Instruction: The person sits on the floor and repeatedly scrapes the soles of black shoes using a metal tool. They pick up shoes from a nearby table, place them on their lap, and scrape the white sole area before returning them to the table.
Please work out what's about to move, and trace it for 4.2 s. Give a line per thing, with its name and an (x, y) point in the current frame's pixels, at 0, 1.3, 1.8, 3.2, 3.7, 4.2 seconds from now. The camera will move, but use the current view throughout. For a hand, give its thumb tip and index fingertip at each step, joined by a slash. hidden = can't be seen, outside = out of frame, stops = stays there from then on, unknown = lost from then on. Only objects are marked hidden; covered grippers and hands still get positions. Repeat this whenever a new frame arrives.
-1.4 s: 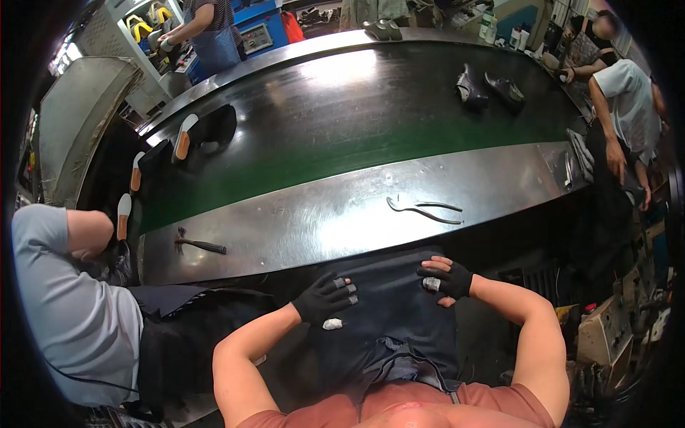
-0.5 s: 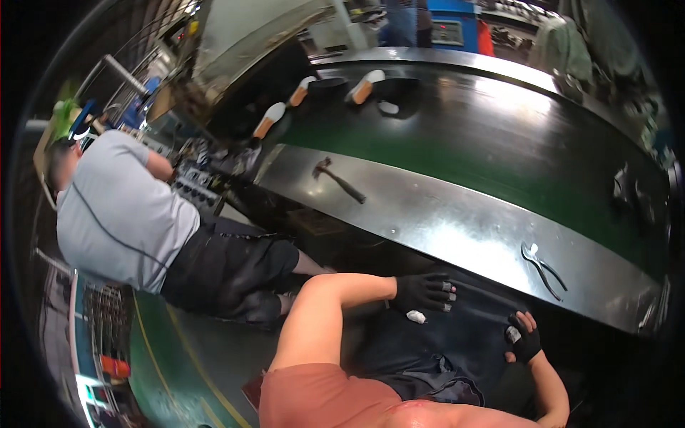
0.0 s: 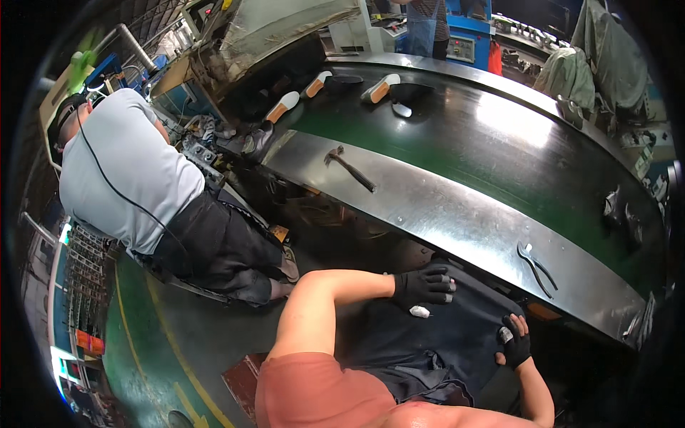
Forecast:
left hand: (428, 313)/(450, 297) (499, 263)/(518, 232) (510, 290)/(520, 286) (514, 247)/(525, 236) (517, 267)/(525, 262) (517, 264)/(521, 261)
right hand: (494, 353)/(504, 331) (466, 271)/(493, 226) (480, 283)/(505, 248) (484, 268)/(504, 229) (487, 260)/(504, 234) (480, 261)/(497, 236)

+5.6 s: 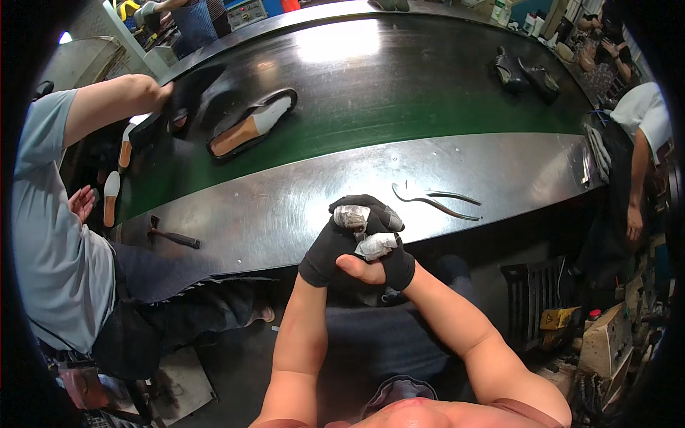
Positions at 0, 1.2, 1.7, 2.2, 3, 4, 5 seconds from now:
metal lasting pliers: (431, 200) (431, 200) (431, 200) (431, 200) (431, 200) (387, 337) (396, 319)
black shoe with white and tan sole: (253, 124) (253, 124) (288, 108) (266, 118) (269, 184) (368, 316) (378, 367)
left hand: (390, 243)/(390, 228) (349, 300)/(339, 277) (268, 120)/(251, 112) (243, 123)/(227, 113) (249, 240)/(241, 225) (332, 251)/(381, 269) (338, 340)/(369, 323)
right hand: (338, 263)/(340, 216) (473, 288)/(491, 272) (505, 251)/(506, 254) (460, 324)/(459, 325) (466, 240)/(476, 223) (396, 329)/(383, 344) (403, 402)/(406, 384)

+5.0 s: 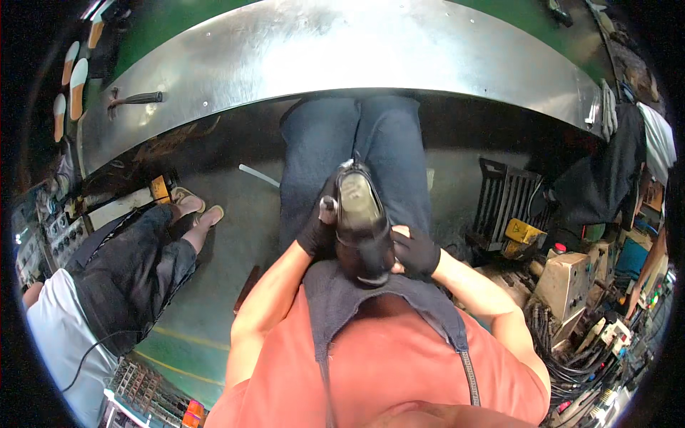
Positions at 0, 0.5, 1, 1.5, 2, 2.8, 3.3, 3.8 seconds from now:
metal lasting pliers: (395, 168) (398, 160) (384, 171) (370, 196) (378, 225) (369, 247) (363, 235) (424, 223)
black shoe with white and tan sole: (362, 225) (369, 186) (370, 176) (362, 173) (369, 179) (365, 179) (364, 174) (384, 167)
left hand: (320, 189)/(353, 174) (352, 169)/(354, 154) (364, 185)/(350, 156) (360, 170)/(337, 137) (346, 210)/(353, 205) (362, 215)/(360, 203) (368, 235)/(339, 193) (382, 194)/(358, 157)
right hand: (382, 270)/(387, 250) (407, 161)/(394, 183) (392, 181)/(409, 171) (381, 205)/(386, 191) (391, 237)/(403, 233) (395, 259)/(406, 248) (384, 241)/(396, 231) (436, 243)/(436, 250)

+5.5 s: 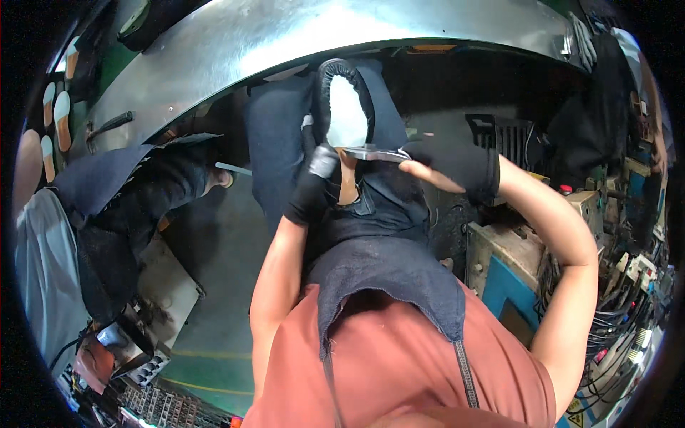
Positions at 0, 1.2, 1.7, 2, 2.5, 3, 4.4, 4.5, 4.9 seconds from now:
metal lasting pliers: (375, 154) (347, 181) (341, 251) (408, 164) (341, 155) (350, 133) (367, 140) (369, 138) (366, 133)
black shoe with white and tan sole: (346, 134) (347, 136) (352, 135) (346, 140) (353, 132) (354, 138) outside stops
black shoe with white and tan sole: (150, 21) (150, 21) (150, 21) (150, 21) (150, 21) (150, 21) outside outside outside
left hand: (323, 163)/(332, 135) (348, 156)/(330, 123) (366, 176)/(317, 124) (325, 136)/(329, 123) (348, 130)/(323, 109) (361, 177)/(341, 132) outside/(152, 1) outside outside
right hand: (405, 167)/(416, 162) (372, 211)/(378, 198) (370, 223)/(381, 203) (424, 180)/(436, 177) (374, 179)/(385, 162) (369, 159)/(383, 150) (372, 131)/(366, 163) (373, 128)/(366, 162) (371, 126)/(364, 156)

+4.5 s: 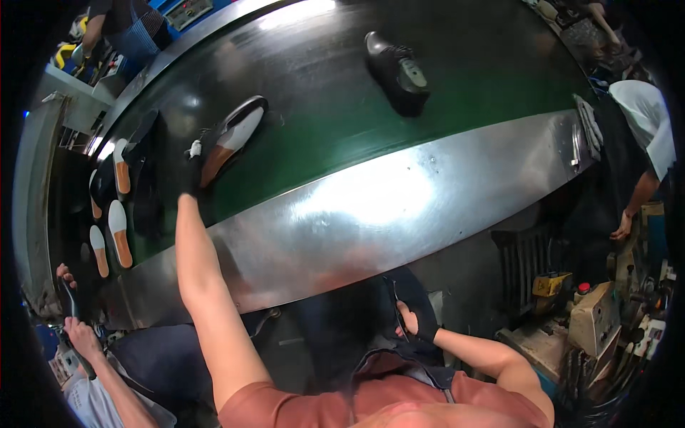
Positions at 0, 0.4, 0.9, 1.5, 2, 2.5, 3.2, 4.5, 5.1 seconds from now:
metal lasting pliers: (398, 308) (395, 304) (429, 325) (383, 360) (383, 359) (360, 341) hidden (389, 340) (374, 362)
black shoe with white and tan sole: (228, 141) (227, 143) (322, 382) (372, 398) (368, 390) (357, 382) (386, 388) (379, 339) (369, 340)
left hand: (197, 147)/(196, 150) (233, 169)/(216, 159) (305, 379)/(280, 350) (339, 320)/(362, 314) (329, 322)/(365, 315) (316, 313)/(351, 311) (347, 394)/(378, 372) (366, 355)/(358, 334) (378, 331)/(342, 308)
right hand: (400, 301)/(396, 326) (399, 300)/(394, 321) (435, 329)/(417, 337) (392, 373)/(382, 380) (392, 361)/(372, 369) (365, 356)/(362, 355) (419, 406)/(418, 394) (406, 347)/(421, 338) (399, 367)/(410, 350)

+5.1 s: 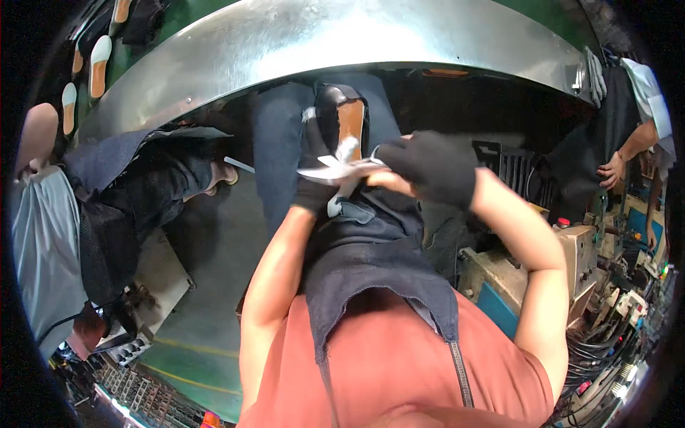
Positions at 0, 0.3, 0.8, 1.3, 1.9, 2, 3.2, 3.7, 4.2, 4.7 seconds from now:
metal lasting pliers: (348, 170) (384, 195) (377, 213) (384, 203) (376, 198) (384, 195) (350, 248) (411, 192) (359, 186) (337, 209)
black shoe with white and tan sole: (345, 144) (354, 153) (352, 157) (353, 150) (359, 155) (360, 153) (354, 151) (310, 163) (352, 150) (333, 138)
left hand: (354, 158)/(315, 122) (361, 207)/(330, 179) (361, 220)/(346, 188) (357, 183)/(346, 173) (333, 201)/(338, 193) (333, 195)/(342, 191) (369, 217)/(332, 168) (310, 149)/(279, 117) (338, 182)/(338, 165) (316, 173)/(316, 150)
right hand: (382, 178)/(397, 165) (398, 208)/(405, 207) (393, 225)/(404, 216) (409, 211)/(417, 209) (394, 205)/(402, 203) (403, 207)/(408, 207) (370, 244)/(381, 225) (420, 213)/(428, 218) (379, 194)/(395, 190) (362, 203)/(366, 196)

